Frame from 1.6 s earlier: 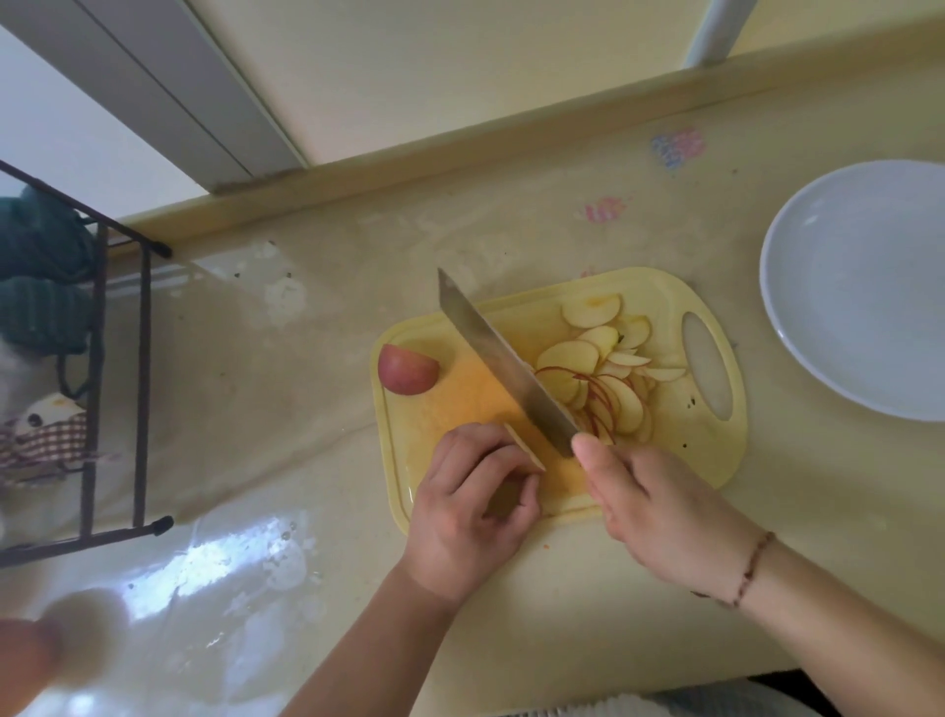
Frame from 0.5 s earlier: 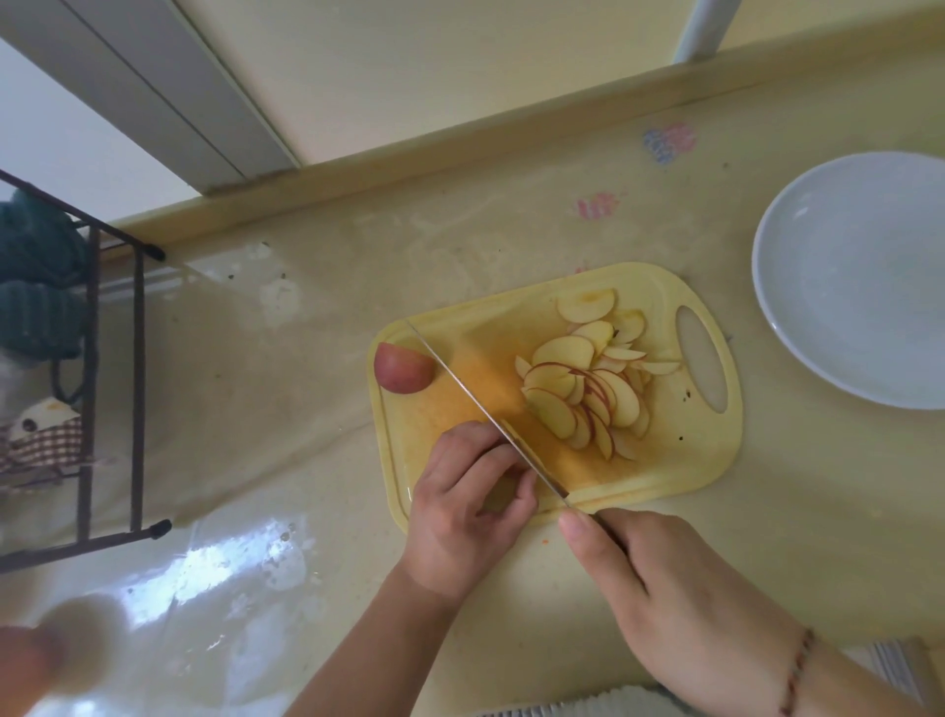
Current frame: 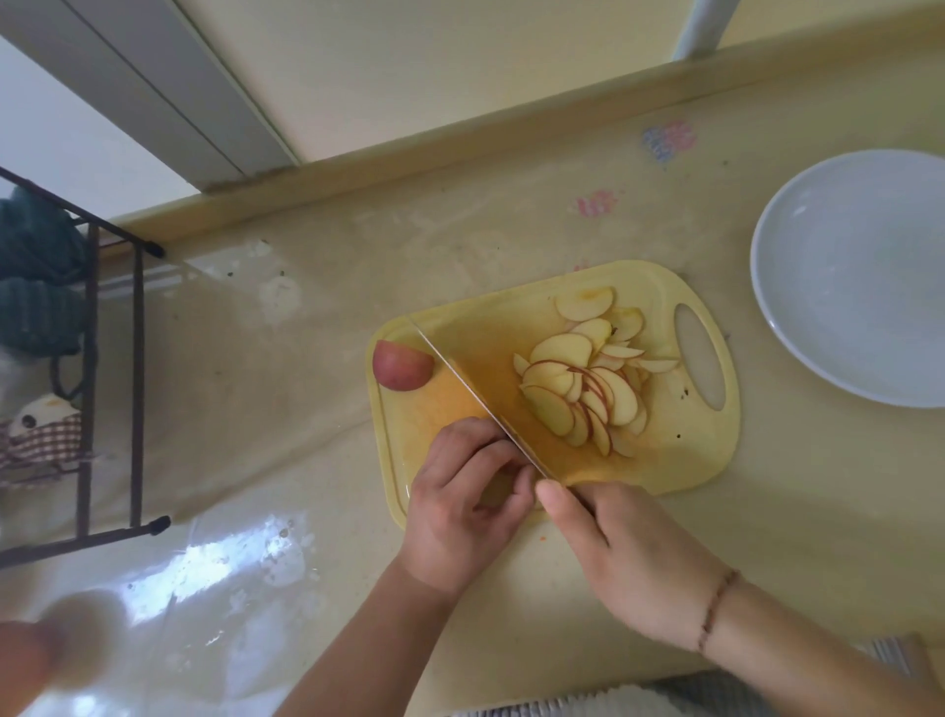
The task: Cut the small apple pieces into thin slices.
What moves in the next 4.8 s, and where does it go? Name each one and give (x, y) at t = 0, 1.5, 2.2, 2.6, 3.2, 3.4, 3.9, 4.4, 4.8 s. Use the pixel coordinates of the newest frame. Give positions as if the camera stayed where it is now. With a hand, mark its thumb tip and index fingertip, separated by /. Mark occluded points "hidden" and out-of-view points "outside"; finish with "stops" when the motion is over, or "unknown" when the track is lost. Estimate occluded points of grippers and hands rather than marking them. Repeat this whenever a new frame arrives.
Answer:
cleaver with wooden handle: (490, 414) (484, 412) (516, 362) (473, 346) (538, 424) (523, 463) (548, 331) (634, 363) (664, 354)
red-skinned apple piece: (503, 448) (498, 449) (506, 448) (511, 455) (519, 467) stops
thin apple slice: hidden hidden hidden (548, 398) (561, 392) (576, 419) (582, 472) (567, 471) (557, 412)
left hand: (528, 460)/(520, 442) (526, 465)/(511, 443) (521, 464)/(512, 450) (541, 441)/(533, 428) (549, 393)/(530, 380) (558, 353)/(551, 336) (433, 429)/(420, 415) (571, 466)/(541, 429) (546, 386)/(533, 366)
right hand: (549, 483)/(553, 536) (541, 487)/(571, 541) (563, 416)/(603, 491) (560, 457)/(583, 476) (563, 499)/(603, 471) (572, 552)/(592, 495) (646, 387)/(650, 501) (717, 447)/(714, 532) (748, 444)/(734, 527)

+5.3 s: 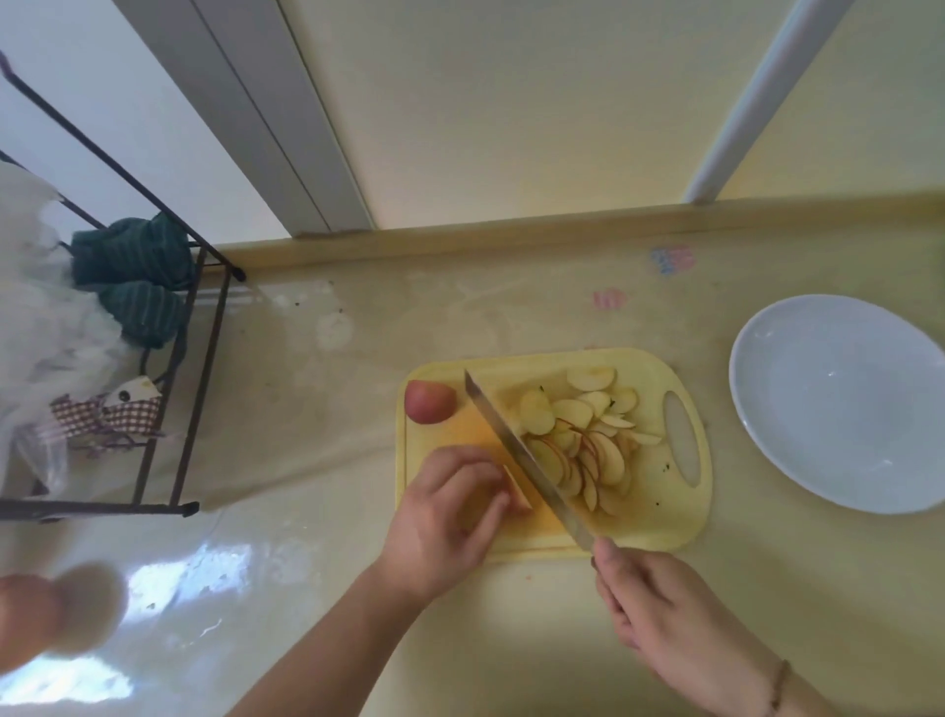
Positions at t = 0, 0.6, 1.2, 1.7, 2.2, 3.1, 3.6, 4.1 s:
cleaver with wooden handle: (534, 469) (517, 481) (515, 477) (510, 475) (503, 453) (507, 462) (499, 455) (500, 456)
left hand: (502, 486)/(496, 472) (520, 502)/(516, 482) stops
right hand: (594, 543)/(628, 608) (567, 561)/(603, 624) (577, 574)/(597, 622) (580, 568)/(604, 629) (546, 523)/(564, 587) (555, 539)/(591, 603) (550, 533)/(567, 593) (556, 546)/(573, 606)

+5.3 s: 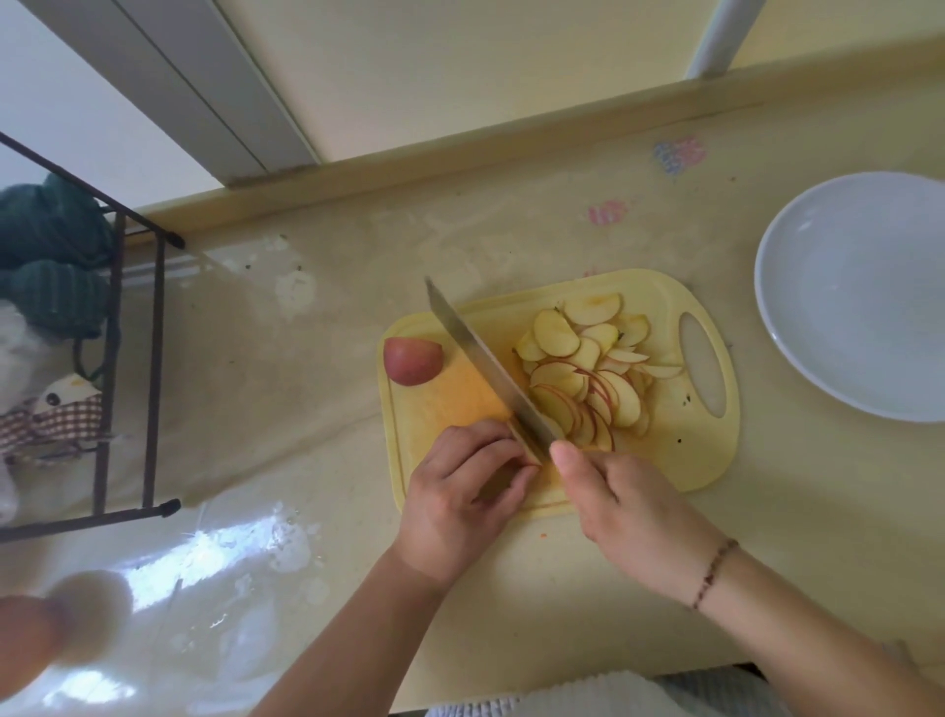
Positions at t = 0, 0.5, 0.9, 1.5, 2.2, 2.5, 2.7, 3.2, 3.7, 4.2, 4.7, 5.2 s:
cleaver with wooden handle: (496, 373) (504, 418) (499, 416) (481, 375) (492, 414) (491, 419) (494, 416) (499, 414) (524, 382) (556, 355) (586, 445) (636, 510)
red-skinned apple piece: (517, 448) (516, 452) (512, 451) (513, 451) (508, 450) (508, 449) (508, 451) (511, 450) (519, 454) (510, 461) (500, 468) (488, 477)
left hand: (526, 462)/(515, 443) (526, 459)/(519, 443) (528, 458)/(524, 441) (523, 458)/(515, 443) (515, 458)/(507, 443) (515, 459)/(510, 441) (516, 458)/(512, 438) (520, 462)/(514, 435) (530, 466)/(521, 440) (494, 411)/(480, 399) (594, 414)/(551, 413) (480, 311)/(467, 333)
right hand: (556, 439)/(582, 512) (567, 507)/(605, 571) (565, 507)/(591, 569) (538, 450)/(553, 522) (559, 511)/(599, 576) (558, 517)/(591, 575) (561, 514)/(585, 572) (545, 483)/(559, 543) (585, 449)/(609, 527) (627, 440)/(658, 514) (609, 515)/(650, 469) (735, 597)/(792, 608)

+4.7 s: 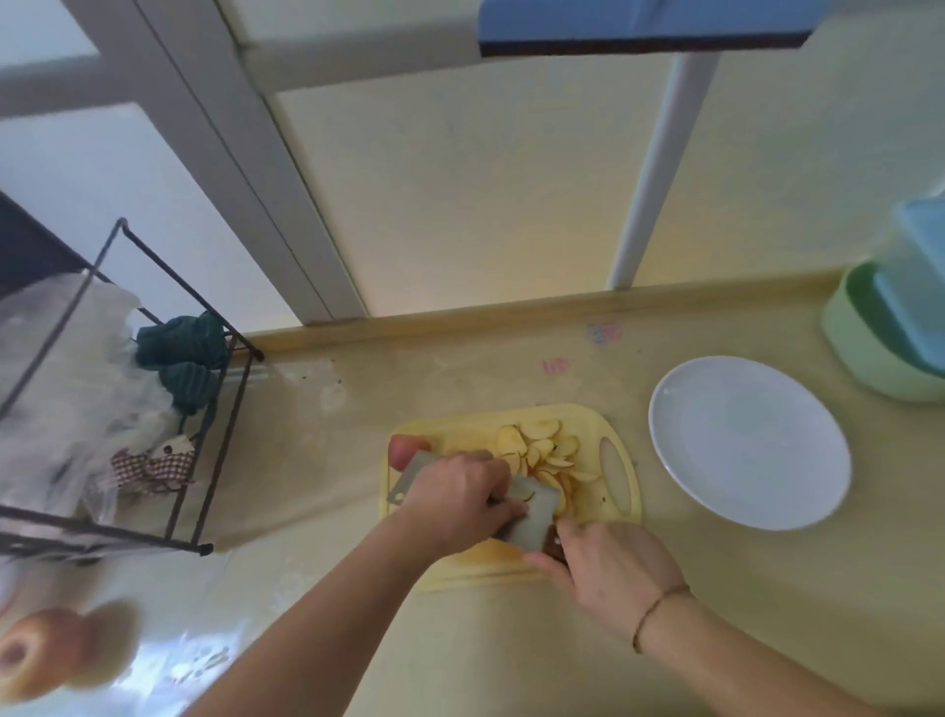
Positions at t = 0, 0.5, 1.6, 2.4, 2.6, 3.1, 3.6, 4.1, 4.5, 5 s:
cleaver with wooden handle: (514, 512) (535, 549) (477, 515) (463, 527) (461, 524) (454, 516) (456, 507) (466, 489) (463, 494) (459, 507)
left hand: (524, 494)/(496, 491) (454, 417)/(445, 430) (467, 539)/(466, 534) (468, 534)/(469, 526) (469, 533)/(468, 526) (469, 537)/(466, 524) (472, 533)/(469, 522) (468, 534)/(469, 529) (470, 526)/(471, 523) (465, 518)/(469, 521)
right hand: (521, 556)/(560, 537) (586, 604)/(634, 629) (506, 562)/(533, 625) (495, 587)/(521, 651) (491, 587)/(518, 653) (481, 584)/(511, 642) (478, 565)/(506, 626) (492, 545)/(511, 609) (490, 562)/(517, 623) (487, 571)/(516, 630)

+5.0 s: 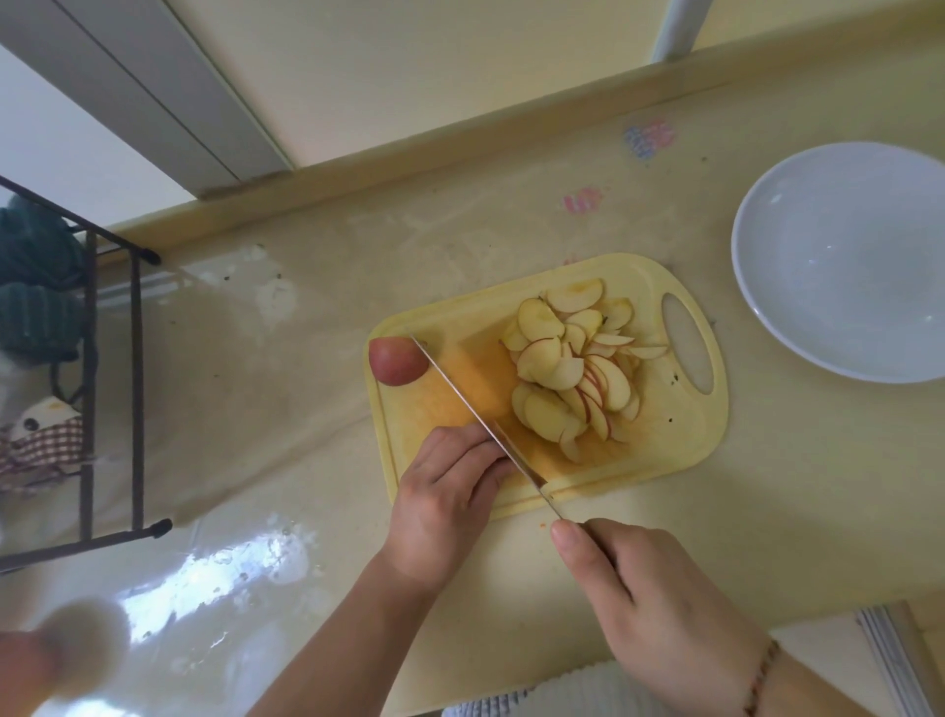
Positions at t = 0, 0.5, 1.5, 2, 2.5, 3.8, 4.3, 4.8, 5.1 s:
cleaver with wooden handle: (495, 438) (487, 417) (495, 430) (477, 417) (477, 417) (512, 400) (527, 379) (529, 372) (496, 411)
left hand: (499, 440)/(501, 438) (508, 447)/(512, 435) (497, 446)/(497, 440) (491, 442)/(497, 439) (492, 453)/(495, 450) (500, 457)/(498, 447) (536, 459)/(519, 455) (508, 389)/(513, 389) (498, 465)/(487, 444)
right hand: (562, 535)/(608, 592) (538, 490)/(570, 554) (558, 532)/(615, 594) (528, 499)/(562, 559) (542, 515)/(591, 576) (564, 489)/(583, 554) (581, 470)/(610, 542) (586, 460)/(617, 544) (560, 501)/(588, 557)

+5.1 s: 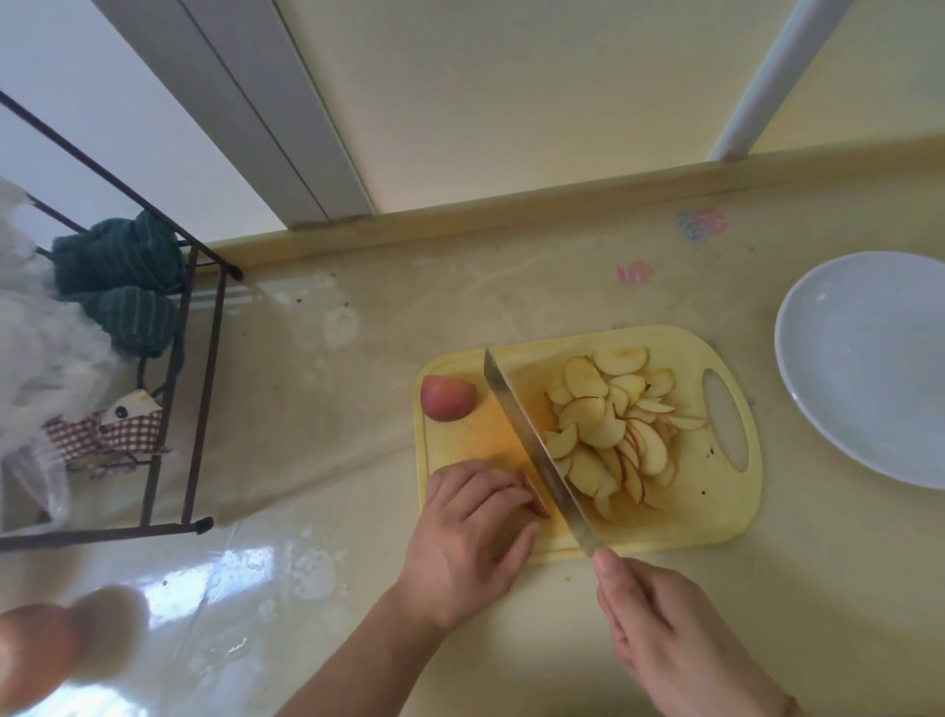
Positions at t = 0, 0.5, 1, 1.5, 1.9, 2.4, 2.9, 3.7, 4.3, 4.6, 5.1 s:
cleaver with wooden handle: (543, 461) (537, 482) (536, 488) (534, 484) (532, 484) (528, 450) (553, 440) (533, 468) (553, 440) (571, 447) (568, 478)
red-skinned apple piece: (533, 501) (535, 497) (533, 496) (535, 497) (534, 497) (533, 494) (538, 491) (537, 492) (539, 493) (561, 474) hidden
left hand: (531, 512)/(523, 490) (535, 503)/(527, 493) (535, 497)/(527, 489) (532, 495)/(529, 486) (533, 495)/(529, 486) (531, 501)/(526, 486) (540, 498)/(531, 485) (530, 491)/(530, 488) (529, 495)/(531, 486) (554, 480)/(552, 475) (572, 504)/(547, 497)
right hand: (602, 557)/(618, 618) (597, 575)/(630, 644) (595, 590)/(626, 647) (606, 602)/(631, 648) (597, 594)/(623, 648) (581, 540)/(596, 611) (602, 529)/(625, 605) (591, 569)/(618, 633) (600, 526)/(637, 600) (629, 552)/(665, 620) (654, 585)/(679, 565)

